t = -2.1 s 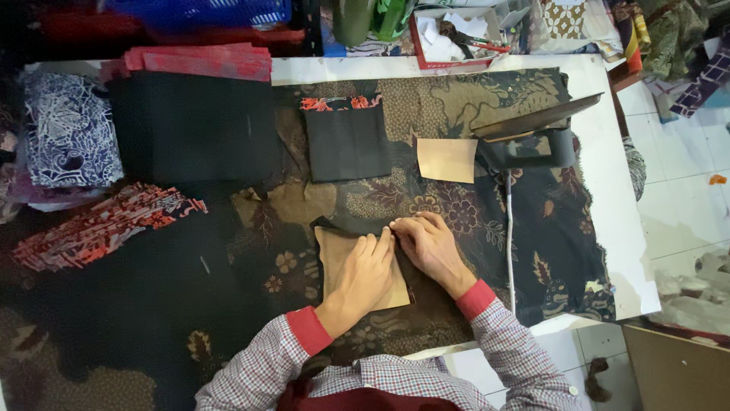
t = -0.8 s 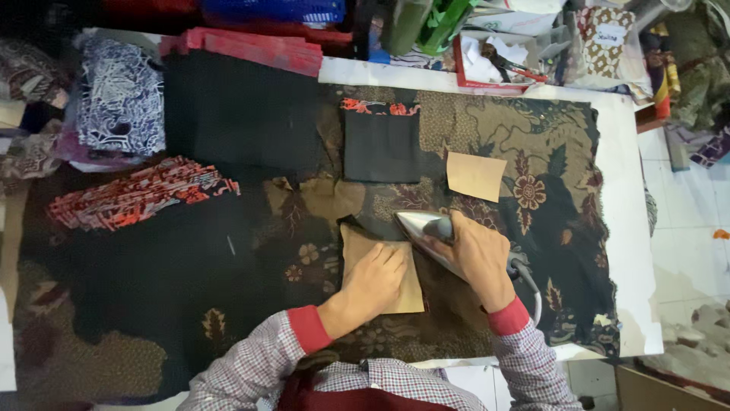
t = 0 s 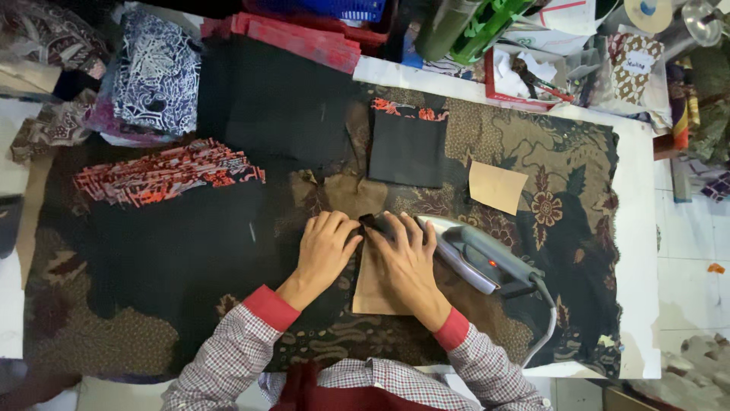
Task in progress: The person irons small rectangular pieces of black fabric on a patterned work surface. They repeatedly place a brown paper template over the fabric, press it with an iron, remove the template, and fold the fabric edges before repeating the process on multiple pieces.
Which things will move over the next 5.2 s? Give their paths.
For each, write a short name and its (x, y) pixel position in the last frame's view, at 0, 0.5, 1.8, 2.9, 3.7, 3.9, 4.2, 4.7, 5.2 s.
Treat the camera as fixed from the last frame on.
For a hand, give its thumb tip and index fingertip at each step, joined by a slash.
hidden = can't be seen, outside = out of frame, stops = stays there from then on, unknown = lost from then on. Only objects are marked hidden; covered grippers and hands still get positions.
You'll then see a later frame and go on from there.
grey electric iron: (473, 256) (473, 256) (473, 256) (441, 227) (423, 234) (433, 242) (507, 245) (593, 210) (593, 210)
small brown paper piece: (497, 187) (497, 187) (497, 187) (497, 187) (497, 187) (497, 187) (497, 187) (497, 187) (466, 189)
black fabric pocket with orange trim: (386, 263) (388, 263) (388, 265) (394, 268) (396, 273) (395, 271) stops
left hand: (359, 238)/(356, 224) (357, 240)/(360, 229) (363, 263)/(357, 232) (362, 262)/(360, 238) (352, 251)/(359, 230) (354, 253)/(359, 231) stops
right hand: (382, 255)/(371, 228) (381, 230)/(384, 215) (370, 238)/(366, 226) (417, 231)/(450, 224) (399, 249)/(424, 234) (410, 257)/(439, 247) (510, 237)/(519, 224) (524, 248)/(548, 239) (477, 223)/(464, 193)

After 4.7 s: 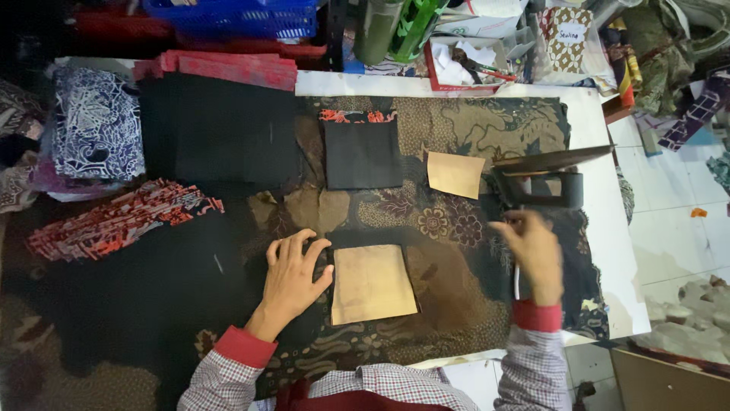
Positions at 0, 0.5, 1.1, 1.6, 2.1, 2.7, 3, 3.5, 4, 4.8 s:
large brown paper template: (373, 283) (373, 283) (373, 283) (373, 283) (373, 283) (371, 285) (443, 202) (456, 178) stops
small brown paper piece: (454, 175) (422, 180) (377, 249) (349, 236) (405, 215) (480, 221) stops
black fabric pocket with orange trim: (371, 268) (371, 268) (371, 268) (371, 268) (371, 268) (368, 268) (366, 275) (362, 275) (361, 271) (364, 287)
left hand: (330, 268)/(325, 242) (328, 265)/(324, 240) (328, 267)/(323, 241) (328, 267)/(313, 234) (327, 269)/(327, 235) (322, 264)/(326, 236) (321, 269)/(322, 247) (322, 325)/(330, 314) (340, 299)/(340, 293) (330, 258)/(324, 238)
right hand: (493, 226)/(516, 213) (440, 211)/(421, 184) (382, 271)/(363, 245) (348, 262)/(333, 232) (419, 243)/(401, 211) (406, 320)/(399, 306) (473, 256)/(473, 247) (414, 311)/(407, 296) (398, 328)/(402, 298) (434, 239)/(424, 218)

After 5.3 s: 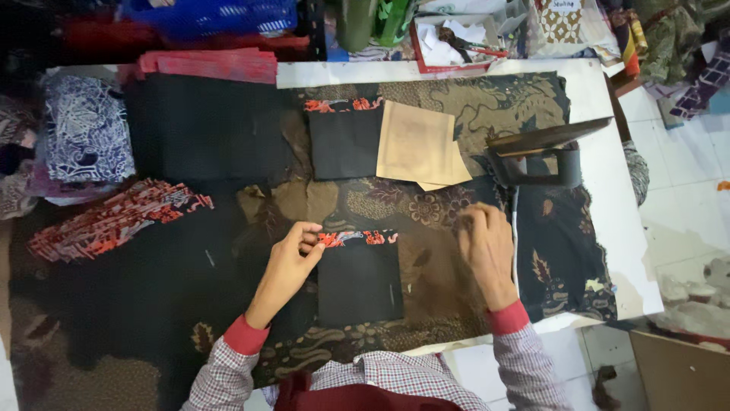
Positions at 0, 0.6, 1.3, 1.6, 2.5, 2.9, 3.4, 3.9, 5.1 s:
grey electric iron: (541, 156) (541, 156) (519, 189) (425, 280) (459, 273) (539, 150) stops
black fabric pocket with orange trim: (359, 277) (359, 278) (341, 251) (336, 251) (340, 251) (339, 250) (341, 249) (347, 211) (349, 135)
left hand: (322, 246)/(317, 228) (323, 242)/(317, 227) (304, 232)/(298, 218) (308, 235)/(300, 218) (303, 234)/(299, 216) (298, 230)/(292, 211) (298, 229)/(289, 209) (301, 188)/(289, 174) (311, 110)/(302, 99)
right hand: (460, 225)/(463, 205) (466, 221)/(481, 192) (513, 193)/(538, 191) (410, 274)/(432, 267) (468, 266)/(458, 254) (558, 160)/(563, 150) (386, 203)/(392, 205) (374, 165)/(373, 168) (386, 109)/(398, 101)

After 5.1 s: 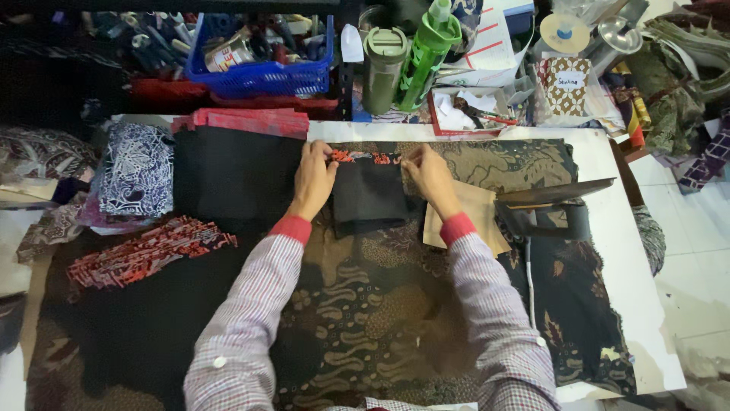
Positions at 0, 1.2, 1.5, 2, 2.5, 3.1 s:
left hand: (336, 164)/(330, 155) (334, 219)/(336, 216) (334, 221)/(337, 217) (375, 200)/(358, 161) (334, 157)/(329, 147) (327, 144)/(327, 138)
right hand: (403, 165)/(414, 160) (407, 221)/(401, 213) (413, 225)/(401, 214) (396, 159)/(412, 149) (389, 175)/(395, 153) (367, 189)/(376, 152)

